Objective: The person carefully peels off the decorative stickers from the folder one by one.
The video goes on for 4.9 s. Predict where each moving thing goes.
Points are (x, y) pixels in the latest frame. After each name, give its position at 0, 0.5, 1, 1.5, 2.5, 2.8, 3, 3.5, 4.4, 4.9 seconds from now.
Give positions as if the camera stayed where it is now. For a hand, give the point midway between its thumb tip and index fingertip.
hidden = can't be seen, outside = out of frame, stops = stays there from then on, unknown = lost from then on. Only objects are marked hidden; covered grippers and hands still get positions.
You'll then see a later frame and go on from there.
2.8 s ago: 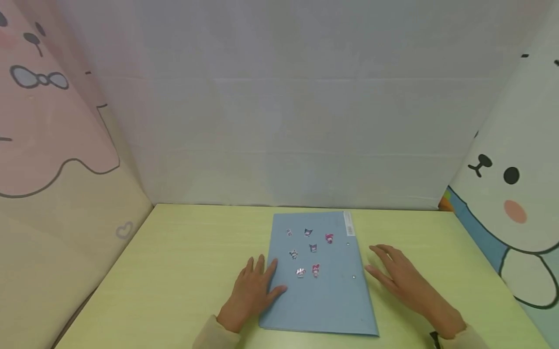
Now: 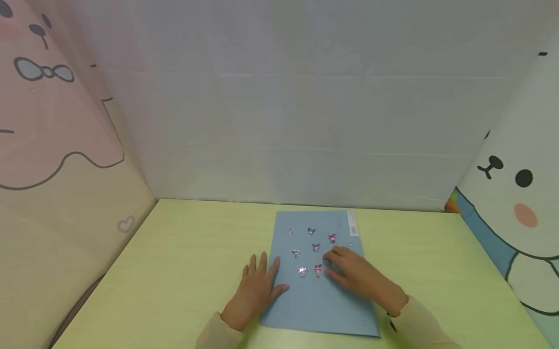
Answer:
pink bunny character sticker: (318, 269) (318, 269) (318, 272) (318, 273) (322, 268) (329, 262) (333, 259) (346, 250) (369, 241) (377, 244)
right hand: (325, 267) (318, 268) (319, 270) (319, 268) (323, 264) (330, 258) (333, 255) (345, 246) (369, 237) (377, 241)

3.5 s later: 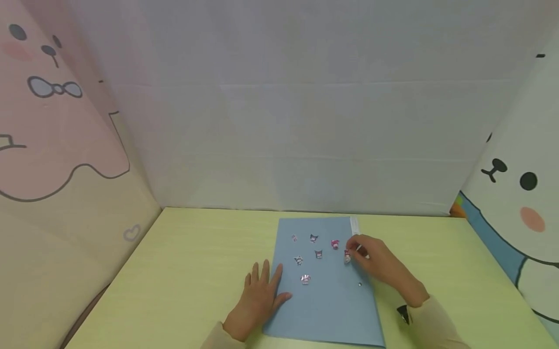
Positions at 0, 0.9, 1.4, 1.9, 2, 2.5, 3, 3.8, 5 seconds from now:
pink bunny character sticker: (348, 256) (371, 247) (380, 250) (384, 253) (384, 253) (385, 254) (385, 253) hidden hidden
right hand: (347, 252) (371, 243) (380, 247) (383, 250) (383, 251) (384, 252) (384, 252) (377, 248) (350, 244)

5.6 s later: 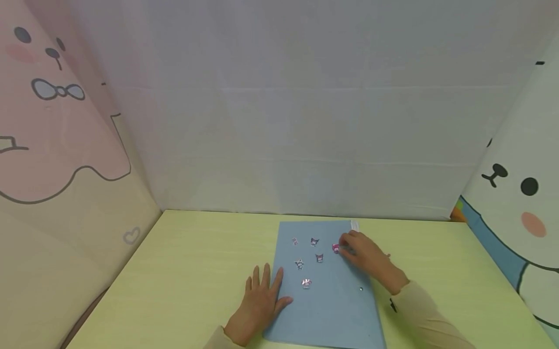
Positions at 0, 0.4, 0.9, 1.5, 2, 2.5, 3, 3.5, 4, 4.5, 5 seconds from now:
pink hooded character sticker: (335, 248) (335, 249) (335, 249) (335, 249) (334, 249) (336, 250) (339, 248) (346, 251) (354, 252) (361, 250) (373, 249)
right hand: (339, 249) (335, 250) (335, 251) (335, 251) (335, 249) (336, 248) (340, 245) (347, 248) (355, 248) (363, 246) (373, 245)

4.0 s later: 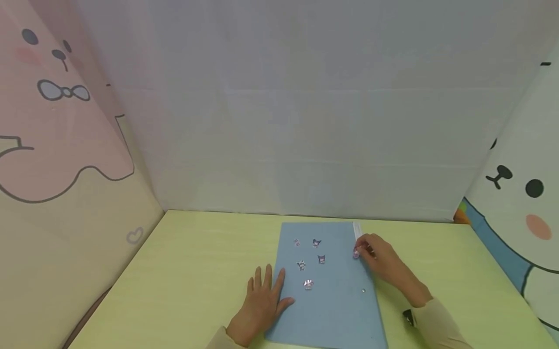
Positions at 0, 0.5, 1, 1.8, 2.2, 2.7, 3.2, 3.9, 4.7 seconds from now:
pink hooded character sticker: (356, 253) (364, 251) (375, 250) (394, 253) (399, 256) (404, 259) stops
right hand: (357, 249) (365, 247) (375, 247) (393, 249) (398, 252) (403, 256) (403, 258) (404, 258) (398, 253)

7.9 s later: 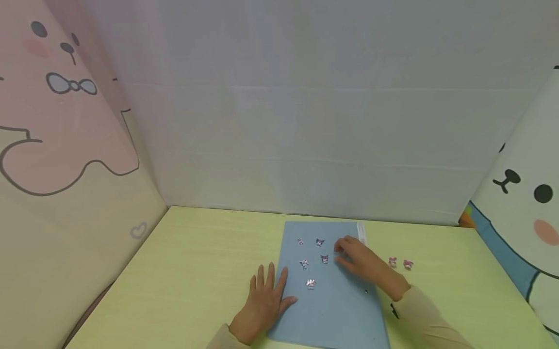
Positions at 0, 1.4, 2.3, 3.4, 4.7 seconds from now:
purple character sticker: (324, 259) (324, 261) (324, 260) (335, 256) (360, 255)
right hand: (335, 256) (327, 261) (324, 262) (337, 255) (361, 254)

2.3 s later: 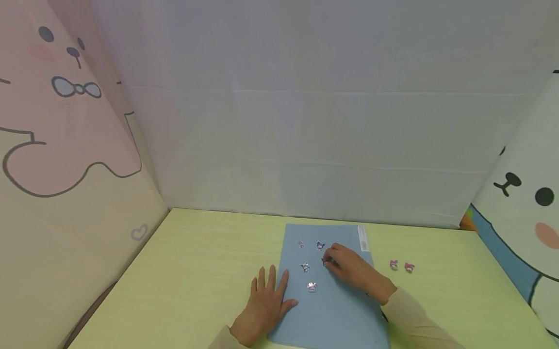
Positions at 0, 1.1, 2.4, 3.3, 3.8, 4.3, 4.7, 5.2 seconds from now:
purple character sticker: (325, 262) (336, 258) (361, 257) (376, 254) (380, 260) (381, 264) stops
right hand: (325, 264) (337, 257) (362, 256) (377, 252) (380, 259) stops

